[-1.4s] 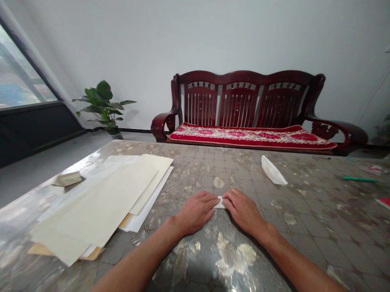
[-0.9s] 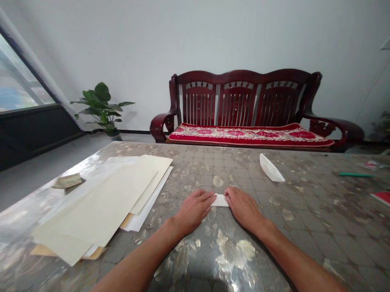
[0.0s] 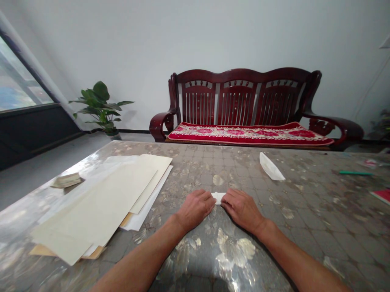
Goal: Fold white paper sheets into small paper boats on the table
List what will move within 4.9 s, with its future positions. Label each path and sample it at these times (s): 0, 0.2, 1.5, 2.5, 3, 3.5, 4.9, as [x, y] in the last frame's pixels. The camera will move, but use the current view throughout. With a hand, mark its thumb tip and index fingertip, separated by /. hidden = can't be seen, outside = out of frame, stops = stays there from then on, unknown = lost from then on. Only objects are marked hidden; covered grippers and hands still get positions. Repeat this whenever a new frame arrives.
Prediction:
white folded paper boat: [218, 198] [218, 198] [219, 199] [219, 197] [220, 195] [221, 194] [279, 153]
left hand: [214, 204]/[212, 206] [213, 202]/[212, 206] [213, 203]/[211, 189] [214, 203]/[216, 204] [216, 202]/[216, 204] [208, 197]/[211, 196] [197, 189]/[200, 179]
right hand: [223, 202]/[225, 205] [224, 200]/[225, 205] [233, 196]/[231, 197] [229, 202]/[223, 201] [229, 198]/[225, 199] [235, 204]/[229, 197] [294, 171]/[288, 166]

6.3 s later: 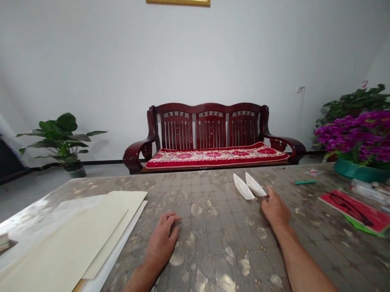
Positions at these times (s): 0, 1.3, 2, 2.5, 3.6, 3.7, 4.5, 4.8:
stack of cream paper sheets: [61, 243] [61, 243] [23, 281] [11, 283] [22, 268] [22, 268] [13, 272] [12, 271]
left hand: [174, 227]/[180, 221] [124, 229]/[119, 216] [114, 235]/[119, 230] [96, 216]/[101, 223] [102, 228]/[108, 226] [100, 229]/[106, 227] [93, 218]/[93, 223] [95, 220]/[95, 226]
right hand: [266, 199]/[267, 186] [214, 221]/[204, 219] [214, 220]/[205, 219] [208, 218]/[198, 218] stops

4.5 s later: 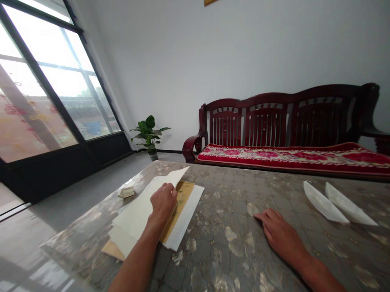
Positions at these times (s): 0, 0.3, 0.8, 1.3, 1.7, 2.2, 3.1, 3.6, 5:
white lined paper sheet: hidden hidden hidden hidden [227, 236] [254, 201] [244, 201] [253, 204] [251, 212]
tan notebook cover with cream inside: hidden [180, 191] [199, 222] [231, 209] [235, 211] [218, 195] [229, 230] [208, 200] [153, 206]
stack of cream paper sheets: [145, 208] [145, 207] [157, 203] stops
left hand: [174, 190]/[173, 193] [175, 192]/[175, 195] [231, 220]/[231, 221] [234, 216]/[234, 212] [214, 207]/[213, 199] [221, 201]/[225, 204] [211, 196]/[211, 201] [191, 190]/[191, 190] [140, 204]/[129, 198]
right hand: [267, 223]/[255, 218] [266, 223]/[255, 218] [264, 225]/[252, 208] [273, 226]/[258, 220] [275, 221]/[263, 216] [291, 201]/[287, 202] [281, 210]/[276, 200] [293, 214]/[285, 202] [292, 220]/[281, 212]

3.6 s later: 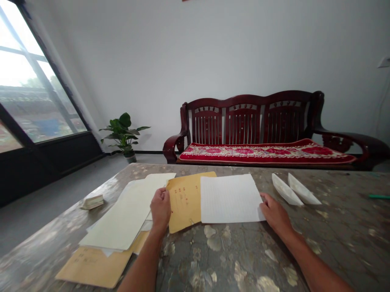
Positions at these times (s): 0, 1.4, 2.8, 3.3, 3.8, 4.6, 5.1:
white lined paper sheet: [231, 199] [229, 207] [233, 209] [233, 207] [232, 208] [230, 207] [229, 206]
tan notebook cover with cream inside: [188, 200] [127, 215] [130, 212] stops
left hand: [169, 192]/[170, 192] [109, 215]/[94, 209] [203, 216]/[212, 213] [203, 217]/[212, 215] [207, 214]/[209, 213] [204, 208]/[198, 215] [203, 207]/[199, 213]
right hand: [264, 204]/[258, 194] [263, 210]/[255, 203] [264, 207]/[253, 202] [263, 218]/[253, 211] [261, 215]/[261, 222] [259, 210]/[264, 216] [259, 207]/[263, 213]

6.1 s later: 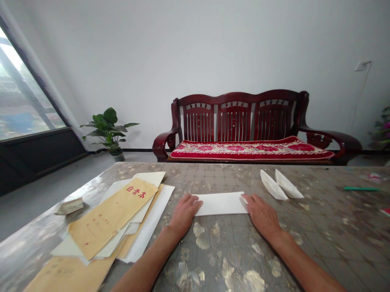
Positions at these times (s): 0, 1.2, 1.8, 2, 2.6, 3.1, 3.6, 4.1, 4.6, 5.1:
left hand: [195, 208]/[202, 203] [220, 212]/[217, 197] [211, 211]/[210, 197] [204, 210]/[203, 197] [198, 211]/[196, 198] [194, 211]/[193, 197] [195, 205]/[193, 192] [194, 202]/[195, 189] [198, 205]/[197, 186] [201, 201]/[204, 201]
right hand: [249, 205]/[244, 201] [234, 199]/[226, 193] [224, 206]/[226, 193] [231, 206]/[233, 193] [213, 208]/[214, 195] [237, 204]/[236, 192] [241, 204]/[241, 195] [243, 200]/[243, 197] [245, 196]/[239, 194] [234, 214]/[228, 213]

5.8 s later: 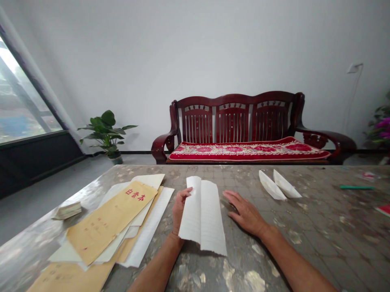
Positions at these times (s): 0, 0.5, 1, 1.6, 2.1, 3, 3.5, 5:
white lined paper sheet: [202, 212] [193, 216] [206, 217] [221, 218] [222, 214] [217, 197] [218, 198] [221, 198]
right hand: [235, 212]/[223, 193] [224, 223]/[213, 199] [227, 210]/[217, 201] [236, 211]/[229, 208] [238, 213]/[232, 209] [237, 204]/[244, 213] [238, 203]/[243, 209] [238, 201]/[242, 211]

